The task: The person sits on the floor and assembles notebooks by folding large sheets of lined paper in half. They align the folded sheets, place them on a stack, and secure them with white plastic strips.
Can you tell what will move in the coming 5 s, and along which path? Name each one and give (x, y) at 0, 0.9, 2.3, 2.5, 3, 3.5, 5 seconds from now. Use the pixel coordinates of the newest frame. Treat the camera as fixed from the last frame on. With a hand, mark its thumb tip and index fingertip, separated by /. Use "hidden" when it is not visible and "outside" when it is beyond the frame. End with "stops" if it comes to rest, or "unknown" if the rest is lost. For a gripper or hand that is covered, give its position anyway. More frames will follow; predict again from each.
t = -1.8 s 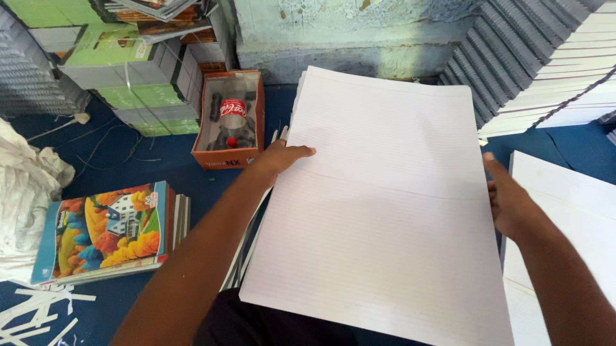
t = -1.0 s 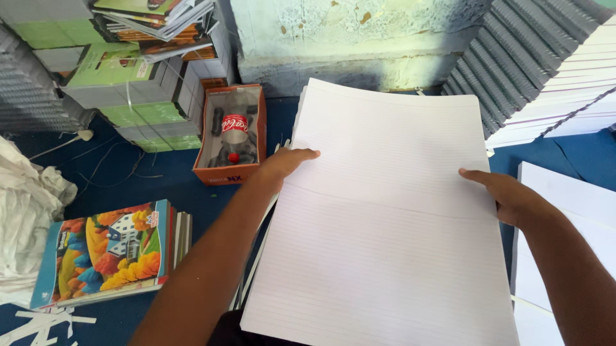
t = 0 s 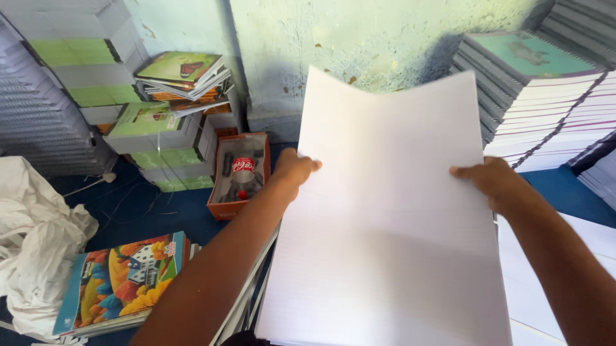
bundle of large lined paper sheets: (387, 216) (404, 120) (412, 113) (408, 124) (409, 122) (406, 125) (402, 125)
left hand: (319, 161)/(303, 158) (316, 119)/(301, 102) (315, 109)/(304, 100) (322, 119)/(306, 109) (314, 109)/(295, 105) (311, 115)/(293, 102) (312, 109)/(290, 96)
right hand: (450, 169)/(458, 171) (499, 112)/(515, 99) (513, 104)/(522, 92) (499, 110)/(505, 98) (510, 104)/(512, 95) (495, 113)/(512, 97) (489, 130)/(497, 113)

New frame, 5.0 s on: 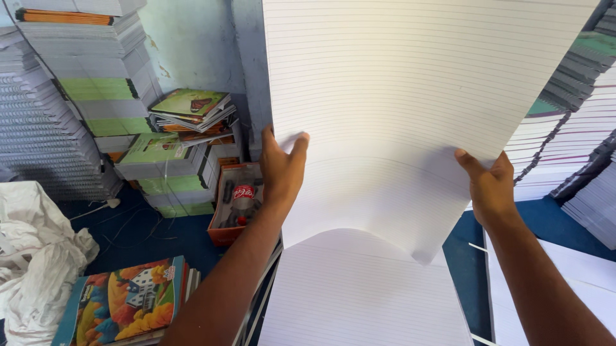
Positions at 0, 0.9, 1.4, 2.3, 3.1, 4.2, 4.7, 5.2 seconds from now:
bundle of large lined paper sheets: (383, 149) (383, 149) (386, 142) (383, 142) (387, 183) (369, 252) (366, 247) (369, 245)
left hand: (303, 134)/(284, 123) (305, 128)/(293, 121) (315, 128)/(294, 121) (308, 128)/(296, 124) (314, 137)/(297, 138) (310, 214)/(294, 215) (309, 201)/(295, 208) (313, 203)/(300, 206)
right hand: (459, 153)/(467, 139) (461, 145)/(473, 132) (456, 143)/(467, 124) (462, 144)/(471, 132) (457, 148)/(459, 148) (430, 232)/(440, 240) (439, 215)/(443, 232) (432, 211)/(440, 230)

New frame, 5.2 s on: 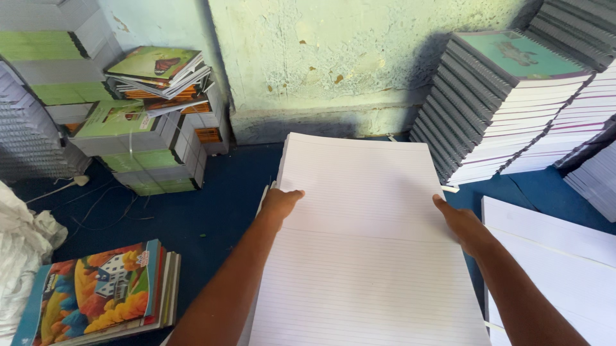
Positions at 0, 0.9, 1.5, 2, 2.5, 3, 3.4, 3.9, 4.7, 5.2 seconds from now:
bundle of large lined paper sheets: (366, 236) (368, 239) (366, 238) (369, 237) (371, 236) (370, 240) (372, 242) (385, 243) (553, 266) outside
left hand: (302, 193)/(288, 196) (297, 195)/(285, 203) (289, 216)/(283, 223) (291, 221)/(286, 224) (292, 222)/(286, 224) (295, 221)/(291, 223) (295, 222)/(290, 222) (306, 214)/(301, 211) (462, 212)/(454, 211) (525, 234)/(515, 234)
right hand: (434, 197)/(442, 216) (449, 226)/(451, 238) (451, 241)/(453, 250) (454, 237)/(456, 244) (454, 236)/(458, 246) (449, 232)/(451, 243) (450, 235)/(458, 245) (464, 216)/(467, 226) outside outside

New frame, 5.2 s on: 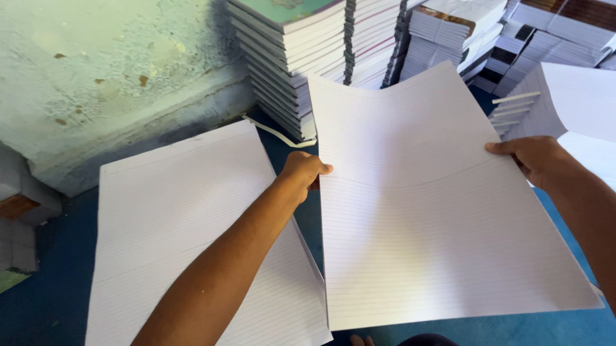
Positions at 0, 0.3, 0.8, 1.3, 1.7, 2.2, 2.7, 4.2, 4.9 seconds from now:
bundle of large lined paper sheets: (414, 185) (430, 182) (435, 189) (433, 195) (429, 194) (421, 200) (415, 203) (415, 198) (416, 198)
left hand: (331, 166)/(328, 169) (348, 162)/(345, 163) (365, 179)/(361, 180) (369, 188)/(365, 188) (366, 189)/(362, 188) (357, 195)/(354, 197) (352, 199)/(350, 198) (365, 194)/(358, 200) (358, 200)/(352, 201)
right hand: (489, 145)/(499, 153) (498, 146)/(509, 150) (496, 159)/(509, 166) (488, 168)/(502, 176) (478, 167)/(488, 170) (475, 186)/(485, 191) (477, 201)/(472, 192) (469, 168)/(471, 188) (452, 175)/(470, 173)

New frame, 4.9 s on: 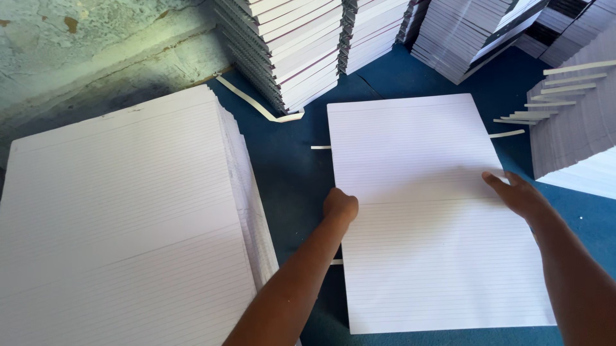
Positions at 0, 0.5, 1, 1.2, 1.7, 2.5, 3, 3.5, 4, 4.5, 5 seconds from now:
left hand: (351, 199)/(345, 197) (351, 202)/(342, 198) (351, 203)/(344, 200) (352, 203)/(343, 199) (351, 202)/(341, 198) (350, 208)/(336, 206) (356, 241)/(331, 234) (362, 277)/(342, 274) (370, 280)/(358, 282) (371, 286)/(361, 288) (365, 292)/(356, 293)
right hand: (482, 175)/(506, 172) (476, 187)/(502, 175) (475, 187)/(499, 178) (475, 187)/(498, 177) (475, 187)/(498, 178) (523, 190)/(550, 192) (570, 236)/(580, 267) (561, 266)/(569, 288) (548, 271)/(556, 285) (554, 276)/(558, 290) (569, 292)/(575, 312)

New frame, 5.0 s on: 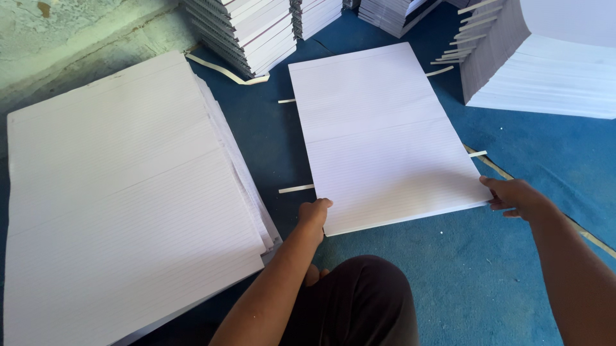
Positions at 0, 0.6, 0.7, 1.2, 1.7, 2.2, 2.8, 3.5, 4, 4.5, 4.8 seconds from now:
left hand: (329, 201)/(324, 208) (330, 203)/(324, 211) (330, 203)/(324, 211) (324, 200)/(317, 214) (320, 194)/(320, 210) (421, 186)/(421, 205) (393, 184)/(396, 201) (372, 200)/(380, 224) (349, 197)/(359, 204) (328, 216)/(327, 221) (328, 219)/(324, 222)
right hand: (482, 181)/(490, 198) (482, 182)/(482, 189) (483, 181)/(484, 190) (489, 181)/(488, 189) (490, 179)/(489, 188) (488, 177)/(487, 186) (490, 178)/(488, 186) (489, 175)/(489, 183) (490, 175)/(491, 184) (489, 181)/(492, 189) (488, 186)/(489, 193)

